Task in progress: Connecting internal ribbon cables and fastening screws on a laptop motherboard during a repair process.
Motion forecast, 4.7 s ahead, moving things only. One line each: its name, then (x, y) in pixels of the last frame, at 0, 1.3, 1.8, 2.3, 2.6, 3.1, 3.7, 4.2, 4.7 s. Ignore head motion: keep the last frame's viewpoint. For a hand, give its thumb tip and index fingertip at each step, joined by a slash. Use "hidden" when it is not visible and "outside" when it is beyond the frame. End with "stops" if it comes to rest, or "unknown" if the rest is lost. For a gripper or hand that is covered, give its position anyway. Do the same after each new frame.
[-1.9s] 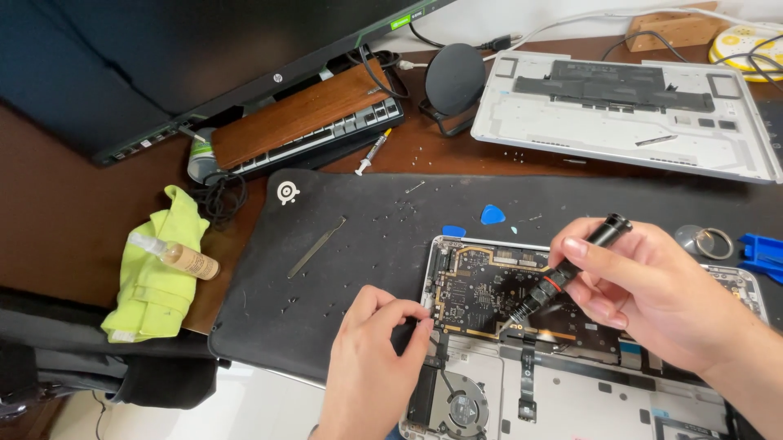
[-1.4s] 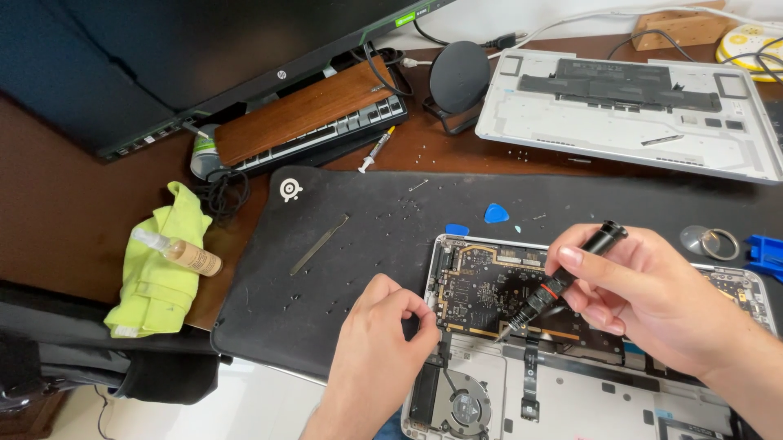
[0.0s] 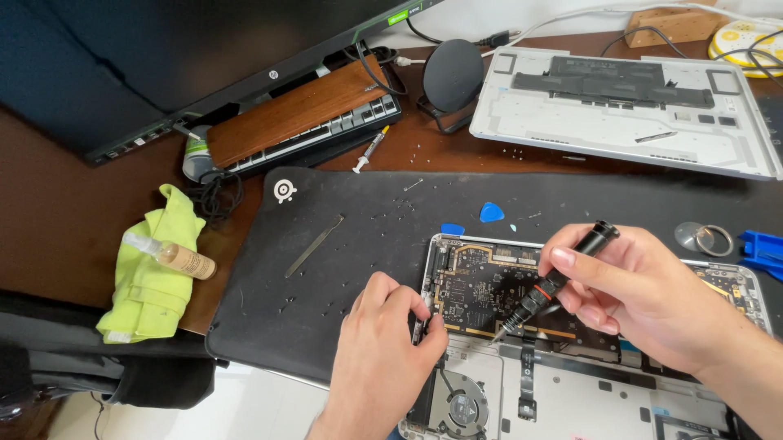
black precision screwdriver with red ring: (552, 284) (538, 296) (536, 296) (524, 320) (532, 317) (531, 336) (520, 350) (516, 354) (511, 367)
left hand: (434, 319)/(418, 324) (421, 318)/(420, 334) (412, 327)/(419, 336) (426, 378)/(426, 376) (423, 371)/(448, 325) (413, 369)/(429, 369) (416, 364)/(426, 379) stops
right hand: (558, 256)/(554, 279) (536, 276)/(530, 295) (533, 278)/(527, 296) (524, 312)/(520, 314) (530, 314)/(524, 316) (523, 339)/(518, 337) (516, 368)/(506, 343) (508, 374)/(501, 352) (494, 398)/(492, 369)

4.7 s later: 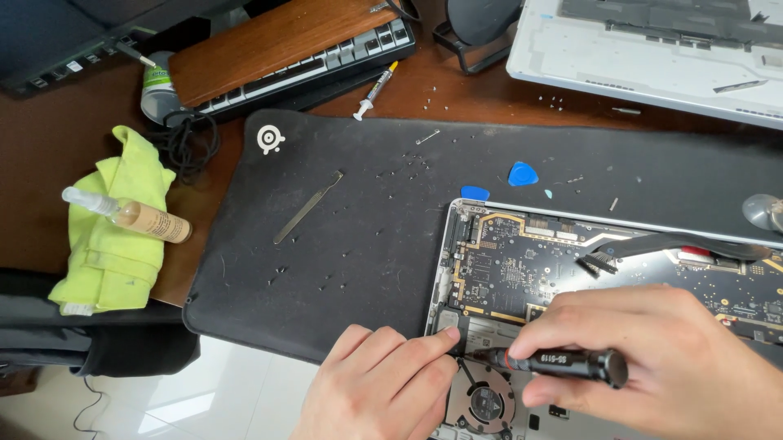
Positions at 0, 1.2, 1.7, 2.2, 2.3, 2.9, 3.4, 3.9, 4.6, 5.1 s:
black precision screwdriver with red ring: (544, 361) (462, 355) (455, 329) hidden hidden hidden hidden hidden hidden hidden
left hand: (430, 354)/(442, 369) (441, 364)/(451, 358) (451, 347)/(444, 364) (458, 371)/(467, 342) (453, 356)/(433, 373) (450, 350)/(458, 309) (459, 348)/(480, 278) (468, 364)/(479, 278) (430, 375)/(454, 292) (442, 377)/(446, 288)
right hand: (524, 396)/(520, 360) (433, 383)/(504, 356) (409, 378)/(508, 341) (550, 349)/(516, 374) (448, 349)/(527, 362) (525, 349)/(501, 325) (541, 357)/(473, 310) (530, 352)/(500, 312) (431, 355)/(521, 365) (446, 361)/(516, 329)

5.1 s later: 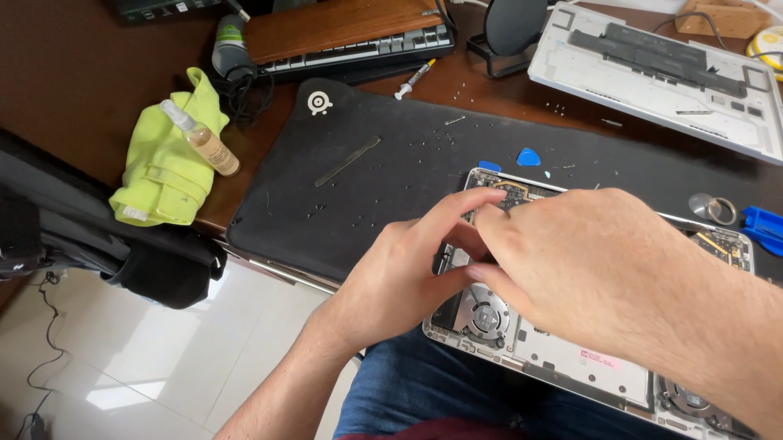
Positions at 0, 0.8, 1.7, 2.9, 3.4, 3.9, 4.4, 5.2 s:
black precision screwdriver with red ring: hidden hidden (782, 191) (752, 216) (742, 224) stops
left hand: (475, 277)/(498, 196) (473, 274)/(495, 194) (462, 244)/(465, 251) (459, 239)/(452, 249) (459, 239)/(453, 253) (458, 239)/(453, 253) (460, 239)/(455, 253) (465, 238)/(458, 250)
right hand: (476, 271)/(530, 254) (522, 259)/(532, 291) outside/(771, 161) outside/(733, 188) outside/(725, 196) outside/(727, 195) outside/(724, 197) outside/(721, 199)

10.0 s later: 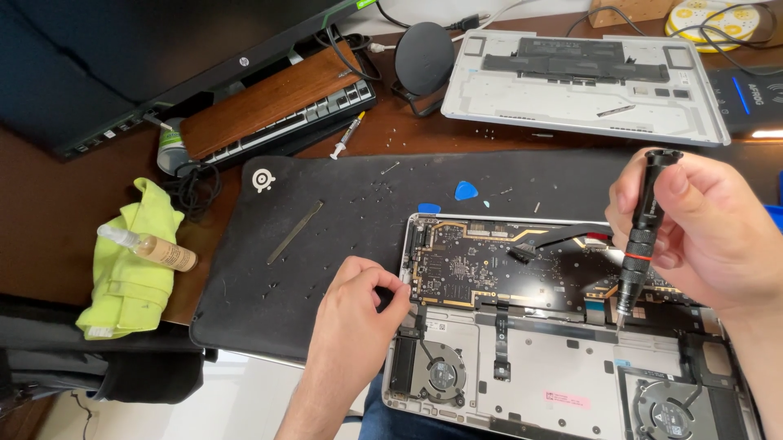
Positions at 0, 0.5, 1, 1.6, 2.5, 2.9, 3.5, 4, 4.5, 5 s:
left hand: (403, 290)/(404, 304) (405, 290)/(403, 305) (406, 291)/(404, 308) (400, 294)/(401, 300) (404, 293)/(402, 307) (398, 306)/(405, 290) (402, 316)/(407, 294) (402, 319)/(408, 293) (409, 323)/(412, 291) (417, 327)/(421, 308)

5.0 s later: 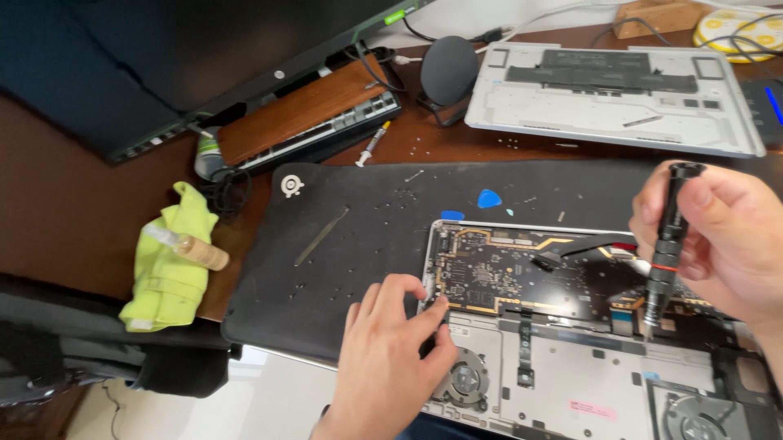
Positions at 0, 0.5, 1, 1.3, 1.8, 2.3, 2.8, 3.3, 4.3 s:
black precision screwdriver with red ring: (667, 254) (664, 256) (670, 251) (667, 250) (663, 240) (642, 116) (662, 160) (630, 168) (627, 162)
tiny black screw: hidden hidden (291, 295) (291, 297) (388, 249) (545, 170) (529, 166) stops
left hand: (440, 328)/(443, 309) (436, 332)/(441, 302) (273, 294)/(282, 281) (282, 306)/(291, 300) (330, 282)/(336, 284) (542, 176)/(519, 151) (524, 167)/(490, 145) (522, 166)/(484, 149) (522, 165)/(482, 151)
right hand: (694, 186)/(653, 217) (692, 186)/(650, 218) (697, 184)/(650, 220) (694, 183)/(646, 219) (694, 178)/(651, 204) (706, 55)/(678, 79) (718, 140)/(704, 149) (677, 154)/(667, 155) (670, 150)/(655, 150)

